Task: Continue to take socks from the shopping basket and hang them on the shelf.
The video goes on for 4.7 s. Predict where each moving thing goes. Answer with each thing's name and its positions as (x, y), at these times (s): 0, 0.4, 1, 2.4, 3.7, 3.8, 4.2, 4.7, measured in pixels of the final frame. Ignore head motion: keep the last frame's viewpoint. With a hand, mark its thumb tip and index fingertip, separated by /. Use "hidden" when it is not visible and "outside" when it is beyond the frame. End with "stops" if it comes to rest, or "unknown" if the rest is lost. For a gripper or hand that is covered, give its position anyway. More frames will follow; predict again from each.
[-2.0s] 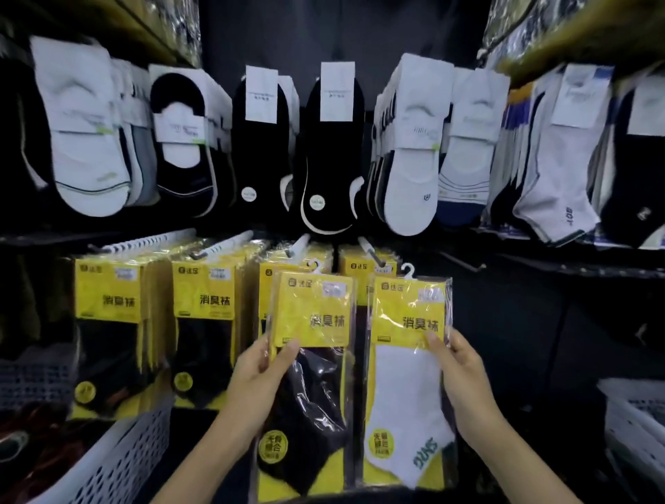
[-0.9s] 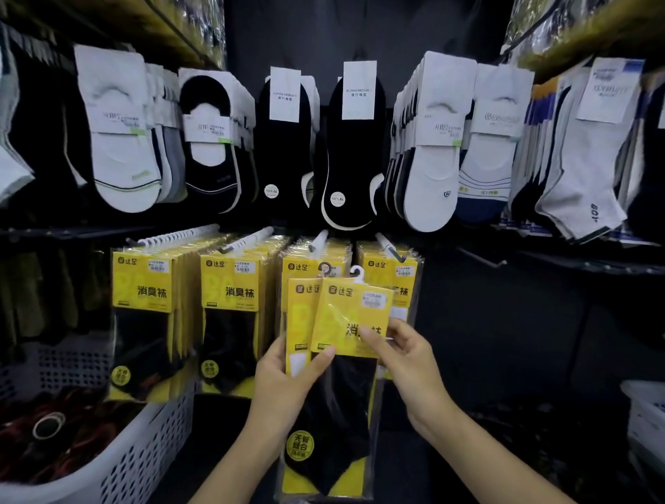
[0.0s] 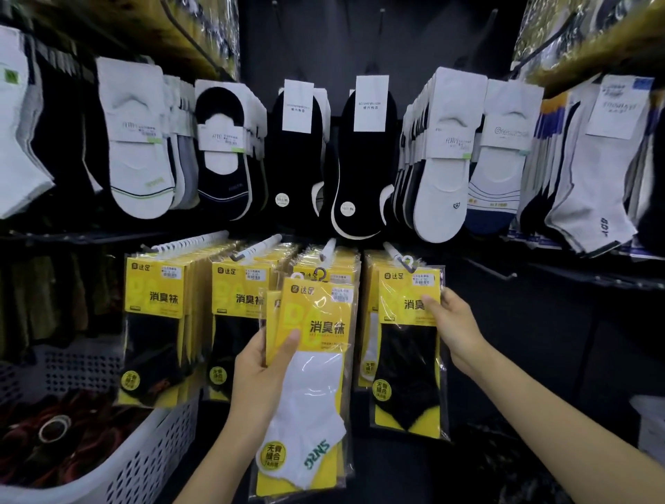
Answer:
black socks in yellow pack: (408, 348) (397, 330) (400, 292) hidden hidden hidden hidden hidden
white socks pack with green logo: (309, 387) (313, 395) (395, 412) (406, 288) hidden hidden hidden hidden
black socks in yellow pack: (272, 317) (278, 327) (319, 405) (371, 399) (394, 332) stops
left hand: (295, 333)/(299, 319) (304, 339)/(304, 325) (307, 344)/(318, 335) (370, 336)/(378, 330) outside outside outside outside
right hand: (423, 294)/(418, 286) (427, 322)/(433, 321) (418, 338)/(412, 330) (393, 329)/(382, 325) outside outside outside outside

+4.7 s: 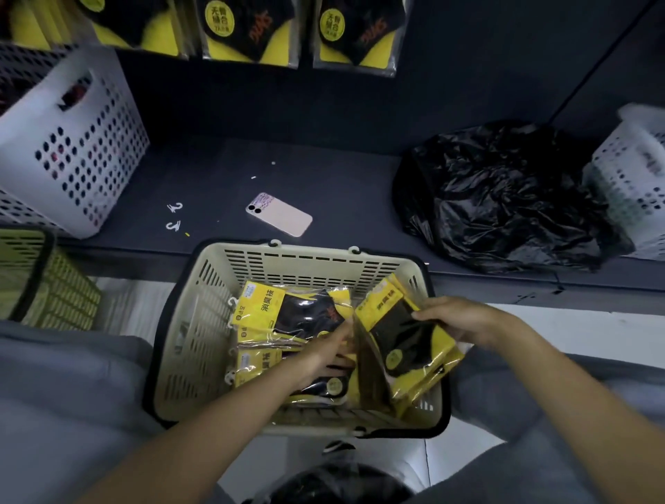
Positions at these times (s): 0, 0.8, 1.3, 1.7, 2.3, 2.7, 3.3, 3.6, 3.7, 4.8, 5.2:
black socks in yellow pack: (403, 341) (391, 37) outside outside outside hidden hidden hidden hidden hidden hidden
white socks pack with red logo: hidden (310, 163) outside outside outside (273, 3) outside outside outside (377, 11) outside
black socks in yellow pack: hidden hidden hidden hidden outside outside (261, 70) (266, 6) (264, 12) (265, 61) (247, 67)
left hand: (351, 317)/(359, 339) (358, 100)/(348, 69) outside outside outside outside outside outside outside outside outside
right hand: (411, 317)/(404, 318) (396, 93)/(400, 73) outside outside outside outside outside outside outside outside outside

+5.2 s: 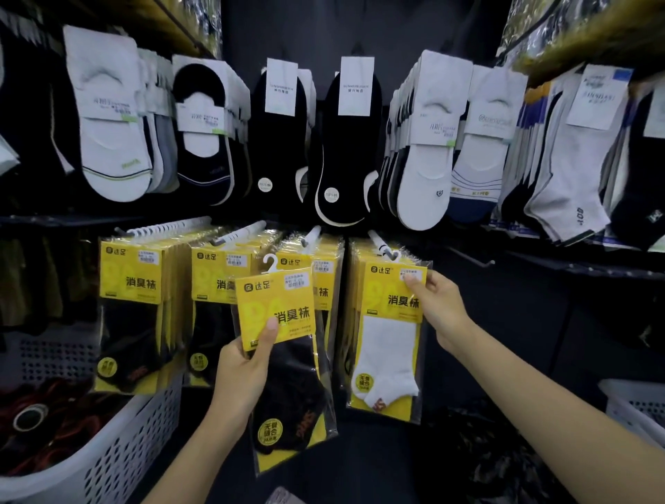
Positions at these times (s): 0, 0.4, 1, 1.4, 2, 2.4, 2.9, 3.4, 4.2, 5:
white socks pack with red logo: (389, 339) (382, 331) (383, 327) (384, 270) hidden hidden hidden hidden hidden hidden
black socks in yellow pack: (285, 369) (271, 373) hidden (447, 401) (440, 348) (503, 285) stops
black socks in yellow pack: hidden hidden hidden hidden hidden outside outside outside outside (535, 397)
black socks in yellow pack: hidden hidden hidden hidden hidden hidden hidden hidden (306, 477) (407, 400)
gray socks in yellow pack: hidden hidden hidden hidden hidden hidden hidden hidden (284, 476) (362, 324)
left hand: (272, 320)/(283, 323) (275, 323)/(285, 323) (295, 324)/(301, 322) (392, 325)/(392, 322) (368, 323)/(348, 306) outside outside outside outside (392, 348)/(397, 338)
right hand: (406, 274)/(402, 272) (405, 278)/(405, 275) (405, 285)/(421, 288) (406, 306)/(401, 300) (395, 300)/(403, 305) outside outside outside outside/(449, 494) (556, 340)/(545, 338)

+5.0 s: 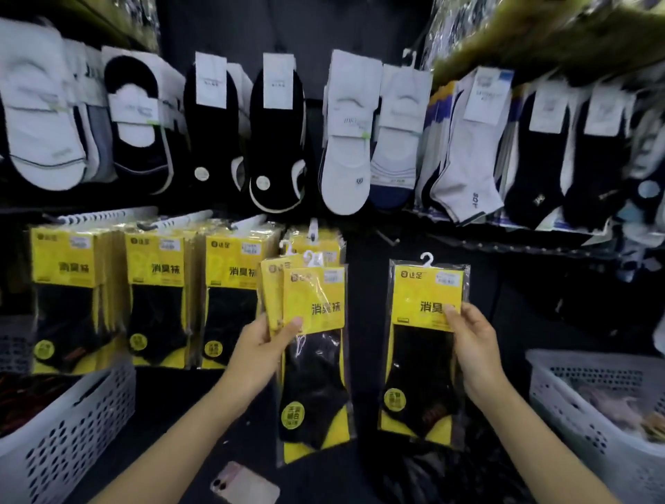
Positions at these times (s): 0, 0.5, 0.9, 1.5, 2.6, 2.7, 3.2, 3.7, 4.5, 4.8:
black socks in yellow pack: (424, 353) (391, 324) (386, 305) (386, 305) hidden hidden hidden hidden hidden hidden
black socks in yellow pack: (314, 361) (311, 346) (326, 375) (371, 380) (385, 303) (382, 299) hidden hidden hidden hidden
gray socks in yellow pack: (272, 296) (264, 280) (288, 300) (312, 337) (312, 338) (315, 339) (388, 332) (397, 325) (373, 336) (373, 336)
left hand: (299, 316)/(303, 307) (291, 299)/(295, 290) (318, 325)/(315, 310) (316, 314)/(320, 307) (302, 297)/(302, 296) (306, 297)/(306, 296) (380, 303)/(372, 296) (377, 298)/(366, 291) outside outside
right hand: (444, 306)/(436, 305) (405, 287)/(402, 293) (404, 313)/(394, 320) (385, 328)/(380, 313) (409, 298)/(416, 302) (408, 302)/(414, 305) (411, 310)/(407, 309) (414, 296)/(412, 297) outside outside

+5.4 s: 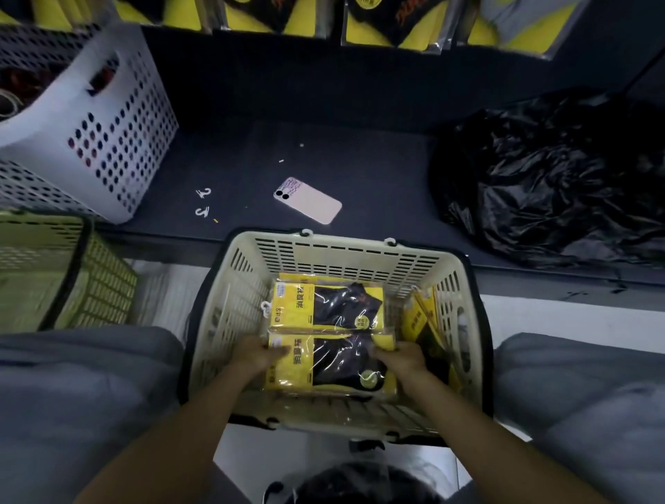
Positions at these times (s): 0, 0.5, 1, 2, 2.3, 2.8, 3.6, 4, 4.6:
black socks in yellow pack: (330, 363) (338, 261) (380, 155) hidden hidden hidden hidden hidden hidden
white socks in yellow pack: hidden (344, 291) (331, 217) outside outside outside outside outside outside
black socks in yellow pack: hidden hidden hidden hidden hidden hidden outside outside (453, 24)
left hand: (290, 349)/(283, 351) (235, 208)/(266, 227) (341, 175)/(334, 174) outside outside outside outside outside outside
right hand: (365, 348)/(374, 351) (386, 256)/(380, 251) (428, 199)/(468, 175) outside outside outside outside outside outside

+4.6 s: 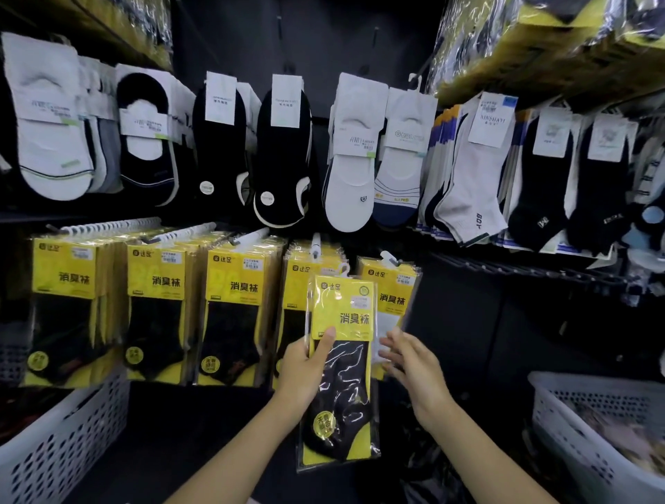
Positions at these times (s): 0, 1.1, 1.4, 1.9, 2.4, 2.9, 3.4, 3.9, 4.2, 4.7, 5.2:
black socks in yellow pack: (341, 369) (387, 333) (387, 307) (387, 307) (387, 307) (387, 307) (387, 307) (387, 307) (387, 307) hidden hidden
black socks in yellow pack: outside outside outside outside outside outside outside outside (389, 405) (388, 350) (376, 315)
bunch of black sock packs: hidden hidden hidden hidden hidden outside outside (278, 475) (308, 381) (296, 337) (296, 342)
left hand: (332, 327)/(335, 352) (372, 348)/(354, 329) (309, 478)/(300, 460) outside outside outside outside (291, 452)/(303, 447) (294, 336)/(301, 332) (273, 282)/(267, 276) (278, 289)/(272, 290)
right hand: (390, 332)/(381, 337) (407, 333)/(412, 336) (381, 458)/(388, 449) outside outside outside outside (340, 448)/(342, 436) (415, 346)/(406, 340) (406, 302)/(397, 305) (403, 312)/(411, 321)

